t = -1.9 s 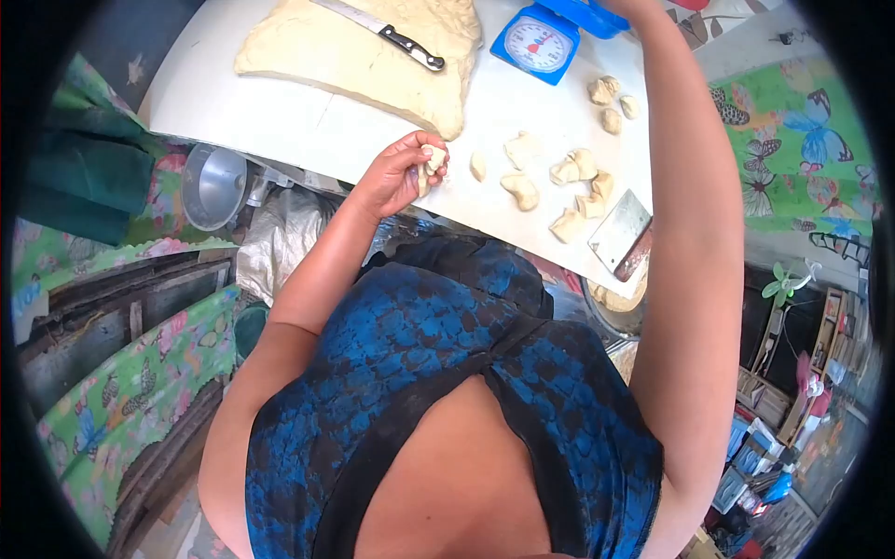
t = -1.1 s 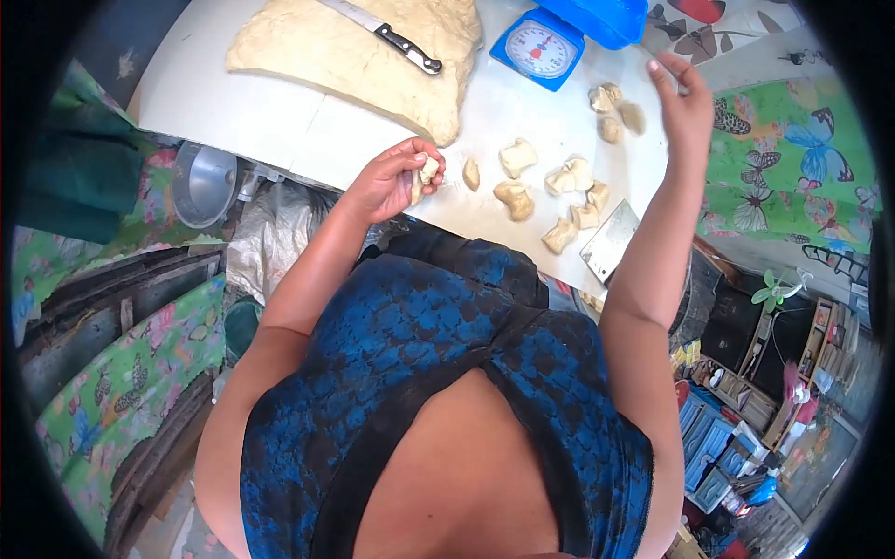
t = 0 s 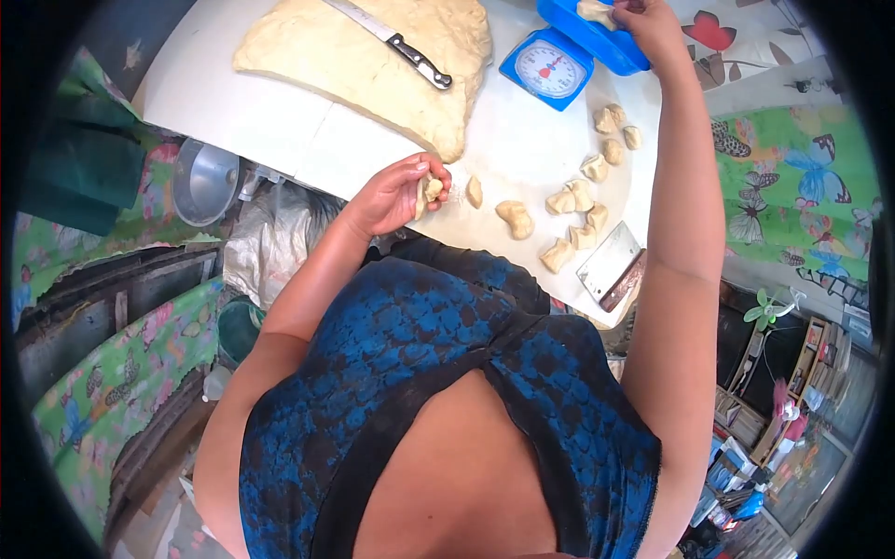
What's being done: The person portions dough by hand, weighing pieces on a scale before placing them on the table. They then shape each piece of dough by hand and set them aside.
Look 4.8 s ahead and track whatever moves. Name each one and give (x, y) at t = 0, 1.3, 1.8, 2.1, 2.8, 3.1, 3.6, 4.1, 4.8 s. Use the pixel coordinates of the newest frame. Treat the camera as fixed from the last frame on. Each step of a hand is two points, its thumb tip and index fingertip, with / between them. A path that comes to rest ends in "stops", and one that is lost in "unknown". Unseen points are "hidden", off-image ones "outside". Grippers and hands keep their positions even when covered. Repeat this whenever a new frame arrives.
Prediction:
metal dough scraper with wooden handle: (613, 267) (613, 267) (613, 267) (613, 268) (590, 186) (557, 162) (549, 162) (534, 134) (624, 268)
bunch of dough scraps: (428, 191) (428, 193) (450, 178) hidden hidden hidden hidden hidden (493, 189)
dough piece: (596, 13) (589, 15) (517, 154) (520, 157) (518, 157) (521, 156) hidden hidden (530, 176)
left hand: (424, 166)/(439, 173) (425, 166)/(438, 176) (481, 187)/(482, 182) (522, 170)/(519, 154) (517, 165)/(519, 153) (515, 168)/(517, 156) (514, 171)/(511, 162) (512, 176)/(513, 165) (528, 170)/(536, 156)
right hand: (616, 11)/(613, 0) (595, 21)/outside (556, 153)/(557, 116) (622, 259)/(657, 254) (599, 169)/(622, 131) (556, 140)/(568, 105) (549, 143)/(563, 105) (539, 115)/(546, 82) (634, 242)/(666, 218)

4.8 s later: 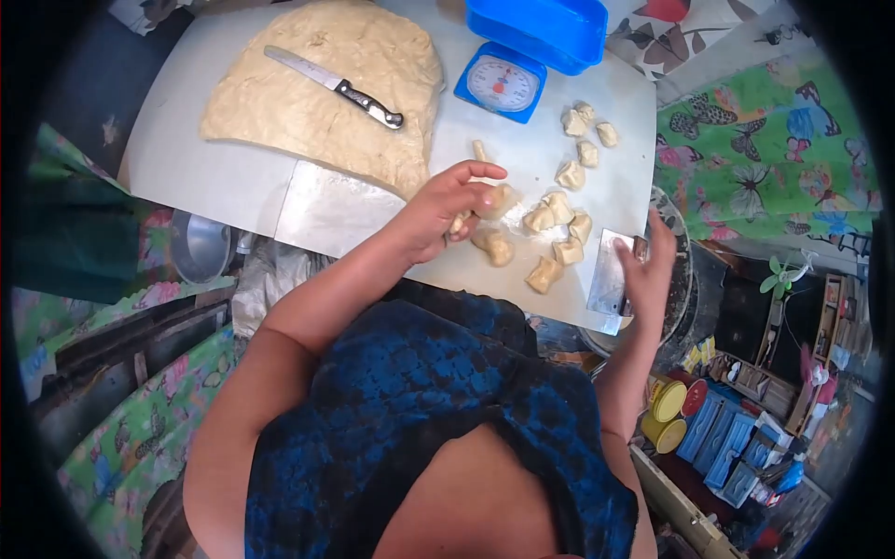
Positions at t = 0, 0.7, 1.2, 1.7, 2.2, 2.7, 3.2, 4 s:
bunch of dough scraps: (457, 222) (407, 244) (412, 231) (418, 219) (423, 206) (387, 231) stops
dough piece: (496, 200) (542, 11) (537, 18) (537, 18) (533, 16) (529, 14) (530, 14) (563, 140)
left hand: (488, 197)/(497, 178) (426, 214)/(430, 206) (437, 218)/(444, 214) (469, 165)/(482, 148) (452, 206)/(448, 194) (387, 194)/(414, 194) stops
right hand: (621, 245)/(652, 213) (551, 3)/outside outside (628, 114)/(631, 100) (641, 57)/(644, 40) (554, 32)/outside (559, 31)/(534, 8) (570, 179)/(575, 156)

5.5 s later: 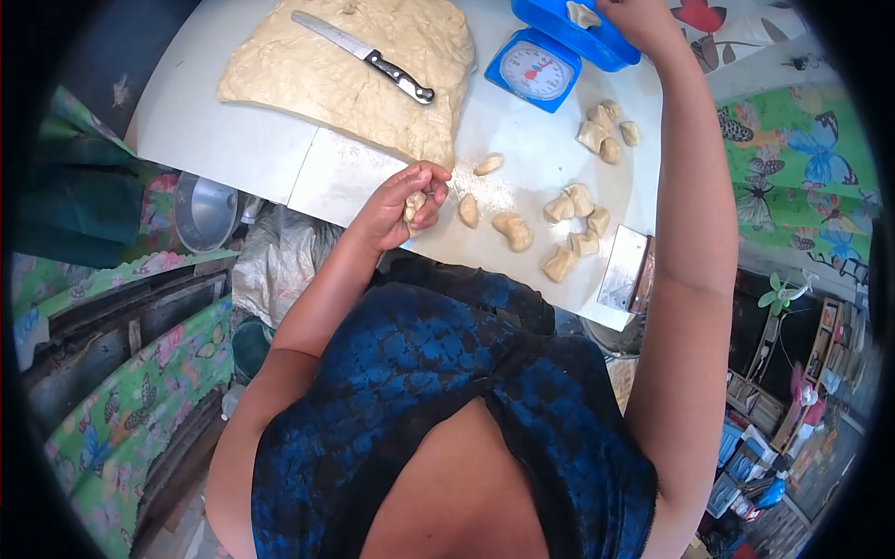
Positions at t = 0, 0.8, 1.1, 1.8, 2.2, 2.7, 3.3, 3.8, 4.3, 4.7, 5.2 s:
dough piece: (583, 15) (583, 15) (587, 26) (630, 101) (643, 133) (635, 135) (627, 136) stops
dough piece: (578, 200) (578, 200) (578, 200) (578, 200) (578, 200) (609, 159) (586, 10) (578, 16) (578, 16) (611, 45) (651, 89)
right hand: (609, 3)/outside (617, 19)/outside (601, 40)/(586, 8) (652, 16)/outside (670, 117)/(676, 111) (605, 174)/(608, 145) (593, 6)/outside (600, 3)/outside (593, 6)/outside (576, 15)/outside (699, 26)/(705, 29)

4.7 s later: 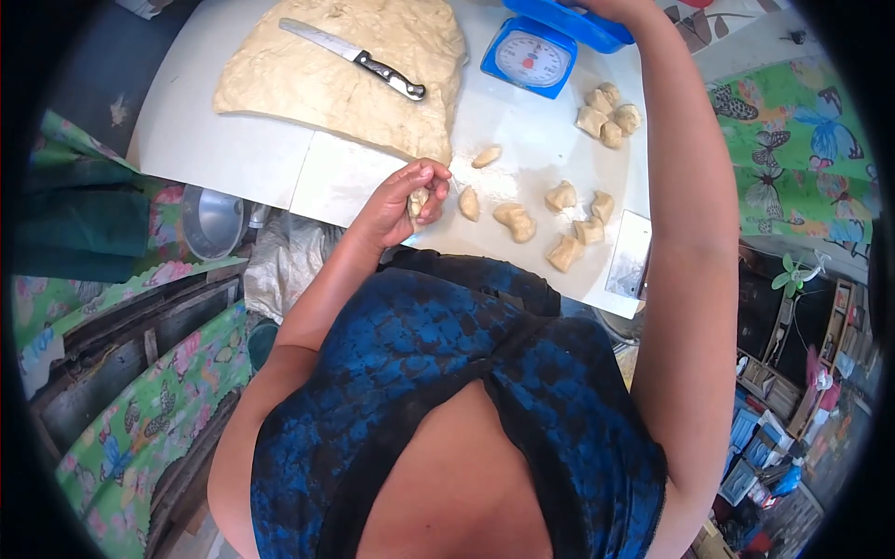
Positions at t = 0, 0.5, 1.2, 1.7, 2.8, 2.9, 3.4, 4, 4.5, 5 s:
bunch of dough scraps: (417, 204) (417, 202) (419, 202) (419, 203) (421, 202) (421, 201) (421, 202) (422, 204) (430, 213) (445, 219)
small dough sliver: (487, 155) (487, 155) (487, 155) (487, 155) (487, 155) (487, 155) (487, 155) (487, 155) (487, 155) (485, 178)
dough piece: (601, 27) (646, 70) (611, 105) stops
dough piece: (561, 196) (561, 196) (561, 196) (603, 6) outside stops
left hand: (425, 171)/(445, 175) (426, 170)/(445, 175) (431, 170)/(445, 176) (431, 171)/(447, 178) (429, 170)/(449, 176) (429, 170)/(449, 176) (430, 170)/(449, 176) (430, 174)/(451, 175) (449, 185)/(458, 186) (468, 191)/(475, 184)
right hand: outside outside/(694, 3) (567, 191)/(550, 160) outside outside outside outside (661, 111)/(667, 98) (521, 181)/(517, 157) (472, 206)/(466, 187)

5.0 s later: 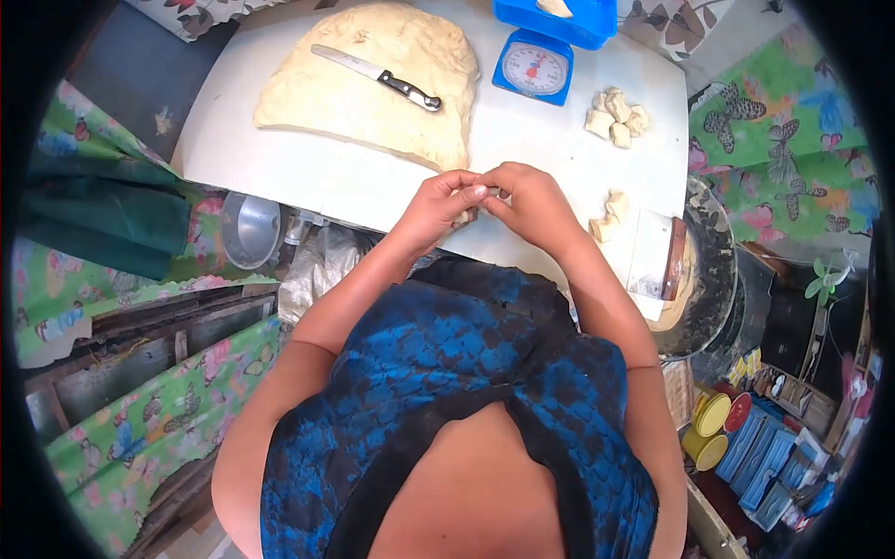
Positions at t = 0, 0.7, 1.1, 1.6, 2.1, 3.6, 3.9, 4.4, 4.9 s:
bunch of dough scraps: (463, 217) (456, 234) (441, 213) (439, 212) (439, 212) (438, 207) (433, 210) (490, 176) (492, 188)
small dough sliver: (500, 182) (499, 214) hidden hidden hidden hidden hidden hidden hidden
dough piece: (554, 7) (554, 7) (554, 7) (554, 7) (554, 7) (557, 12) outside (528, 139) (522, 144)
left hand: (483, 188)/(490, 185) (482, 216)/(483, 216) (448, 190)/(454, 196) (444, 189)/(451, 193) (445, 190)/(452, 194) (437, 185)/(450, 191) (436, 187)/(452, 189) (526, 150)/(530, 135) (516, 145)/(537, 144)
right hand: (486, 201)/(480, 185) (492, 218)/(494, 207) (628, 23)/(625, 9) outside (600, 13)/outside (571, 17)/outside outside (566, 113)/(577, 95) (560, 164)/(570, 141)

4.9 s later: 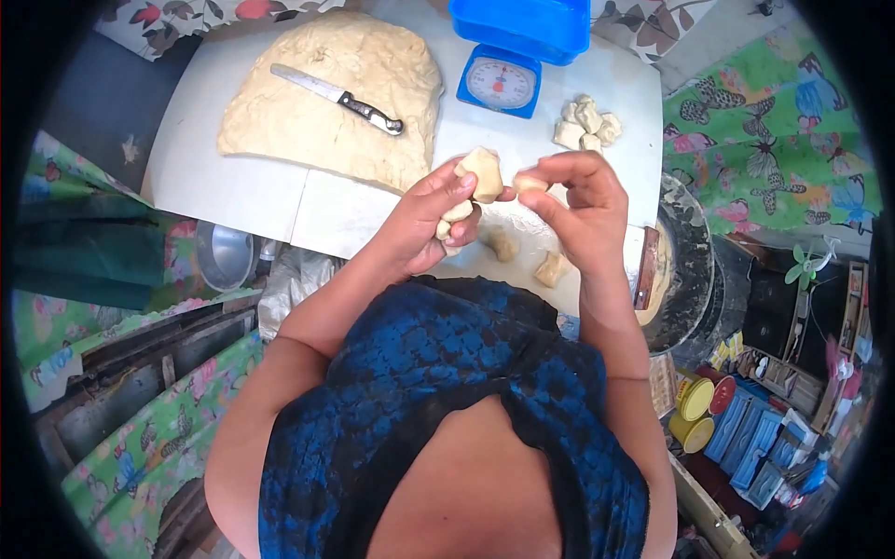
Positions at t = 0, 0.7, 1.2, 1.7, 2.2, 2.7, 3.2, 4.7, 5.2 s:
bunch of dough scraps: (452, 224) (470, 235) (473, 248) (414, 217) (385, 218) (393, 222) (393, 221) (434, 209) hidden
dough piece: (481, 173) (497, 192) (532, 176) (604, 168) stops
dough piece: (499, 243) (499, 243) (499, 241) (498, 239) outside (508, 9) (469, 17) (509, 103) (508, 186)
left hand: (474, 179)/(497, 172) (502, 200)/(509, 219) (508, 212)/(523, 224) (422, 179)/(440, 200) (384, 189)/(405, 203) (393, 191)/(415, 209) (394, 188)/(416, 206) (466, 176)/(470, 143) (506, 197)/(502, 178)
right hand: (519, 199)/(530, 174) (511, 204)/(505, 187) (535, 188)/(535, 152) (503, 248)/(501, 218) (549, 9)/outside (526, 9)/(530, 1) (498, 331)/(476, 287) (502, 92)/(523, 77) (639, 276)/(662, 272)

